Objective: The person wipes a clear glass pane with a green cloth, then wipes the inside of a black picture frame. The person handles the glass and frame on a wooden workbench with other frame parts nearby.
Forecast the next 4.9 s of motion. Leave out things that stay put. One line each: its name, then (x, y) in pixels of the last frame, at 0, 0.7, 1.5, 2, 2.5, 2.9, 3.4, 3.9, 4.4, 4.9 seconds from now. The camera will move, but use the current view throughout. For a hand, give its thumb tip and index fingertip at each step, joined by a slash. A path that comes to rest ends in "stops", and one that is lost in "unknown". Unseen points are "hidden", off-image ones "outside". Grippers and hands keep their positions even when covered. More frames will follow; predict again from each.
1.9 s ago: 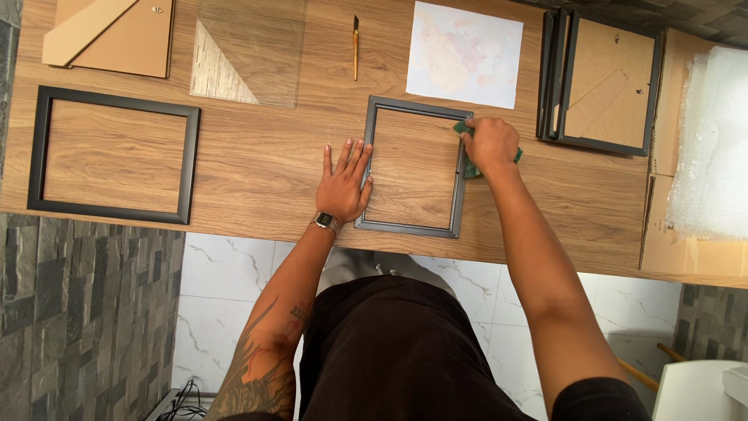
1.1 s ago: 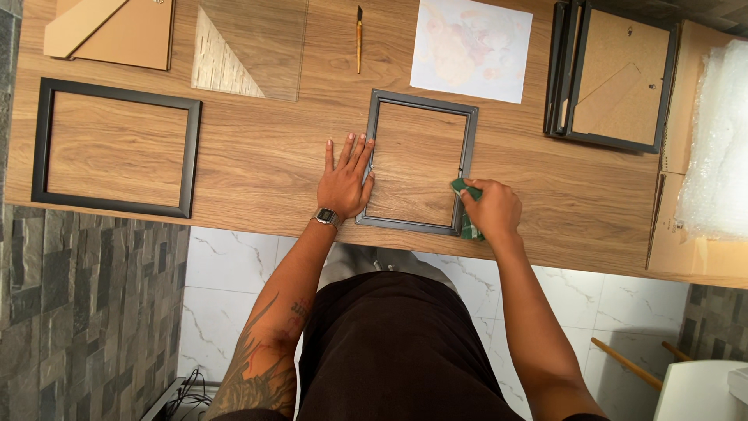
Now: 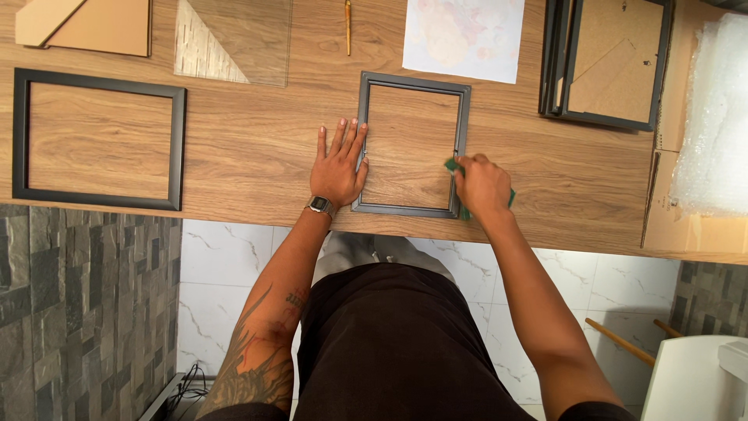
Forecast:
green plaid cloth: (467, 189) (465, 191) (425, 224) (402, 217) (389, 221) (447, 231) (375, 236) (378, 223) (377, 189) (381, 208)
left hand: (365, 161)/(365, 125) (367, 162)/(366, 125) (366, 161)/(367, 125) (366, 161)/(366, 124) (367, 161)/(367, 125) (366, 161)/(366, 125) (366, 159)/(366, 126) (351, 196)/(349, 146) (364, 209)/(347, 164) (364, 208)/(346, 159)
right hand: (456, 177)/(457, 166) (456, 171)/(458, 168) (418, 220)/(419, 208) (397, 222)/(399, 211) (381, 218)/(383, 206) (440, 222)/(445, 210) (353, 222)/(353, 212) (361, 206)/(359, 194) (365, 175)/(364, 164) (364, 197)/(364, 186)

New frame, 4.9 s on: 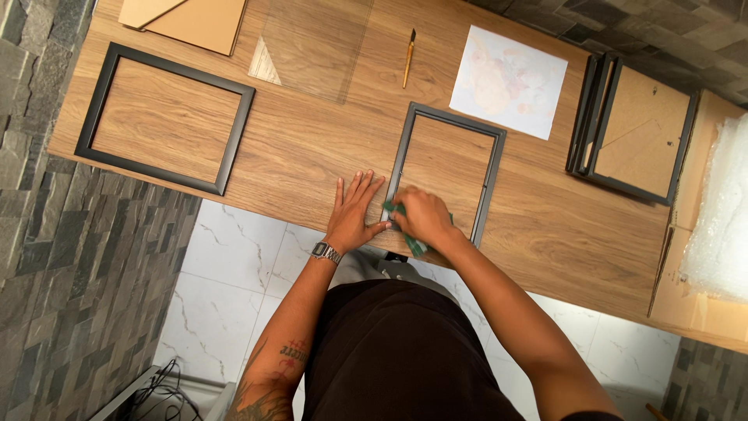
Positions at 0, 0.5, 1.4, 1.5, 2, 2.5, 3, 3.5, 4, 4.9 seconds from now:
green plaid cloth: (407, 229) (423, 185) (419, 186) (417, 169) (415, 153) (409, 154) (416, 151) (415, 145) (464, 165) (434, 152)
left hand: (392, 225)/(384, 177) (409, 232)/(401, 182) stops
right hand: (394, 215)/(394, 206) (404, 170)/(398, 159) (404, 175)/(402, 166) (404, 153)/(403, 146) (407, 137)/(406, 127) (404, 137)/(405, 125) (421, 130)/(423, 128) (416, 125)/(415, 117) (468, 144)/(472, 137) (448, 128)/(442, 119)

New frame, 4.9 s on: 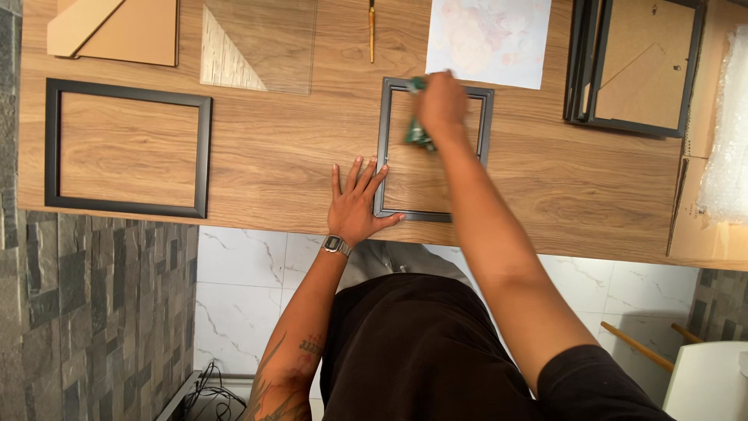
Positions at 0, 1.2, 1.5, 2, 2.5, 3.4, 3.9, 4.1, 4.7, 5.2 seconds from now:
green plaid cloth: (418, 120) (489, 219) (487, 223) (408, 227) (415, 217) (470, 117) (546, 188) (541, 196) (553, 195) (553, 195)
dark gray-black picture frame with inner groove: (434, 150) (434, 150) (434, 150) (434, 150) (434, 150) (434, 150) (434, 150) (434, 150) (437, 155) (390, 140)
left hand: (407, 217)/(387, 164) (405, 213)/(388, 161) (405, 214)/(387, 162) (398, 219)/(384, 159) (401, 218)/(373, 154) (404, 221)/(382, 166) (404, 222)/(381, 167) (403, 222)/(381, 169) (385, 187)/(375, 167) (342, 188)/(328, 177)
right hand: (428, 92)/(421, 83) (479, 202)/(477, 191) (476, 203)/(479, 190) (389, 208)/(385, 198) (396, 207)/(393, 196) (474, 93)/(478, 84) (553, 170)/(567, 162) (561, 181)/(587, 171) (473, 186)/(485, 167) (444, 162)/(452, 132)

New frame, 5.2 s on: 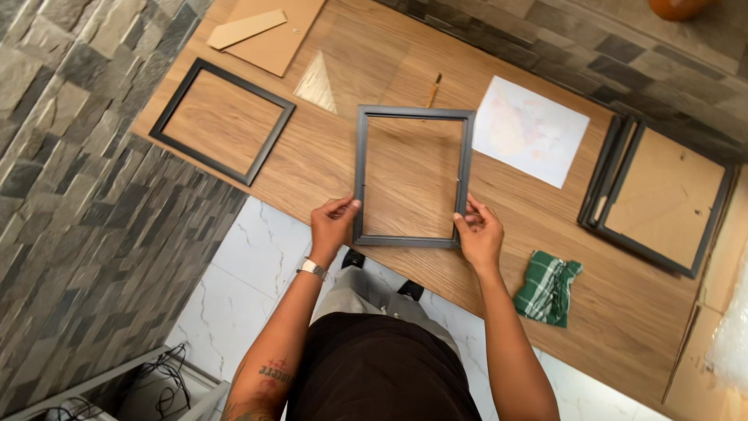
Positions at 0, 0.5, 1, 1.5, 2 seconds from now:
dark gray-black picture frame with inner groove: (413, 177) (267, 137) (219, 128) (212, 121) (208, 110)
left hand: (361, 204)/(354, 192) (251, 188)/(245, 182) (224, 175)/(218, 176) (220, 173)/(213, 172) (265, 160)/(269, 157)
right hand: (455, 216)/(470, 194) (332, 131)/(322, 108) (280, 104)/(270, 90) (273, 101)/(268, 85) (377, 165)/(376, 158)

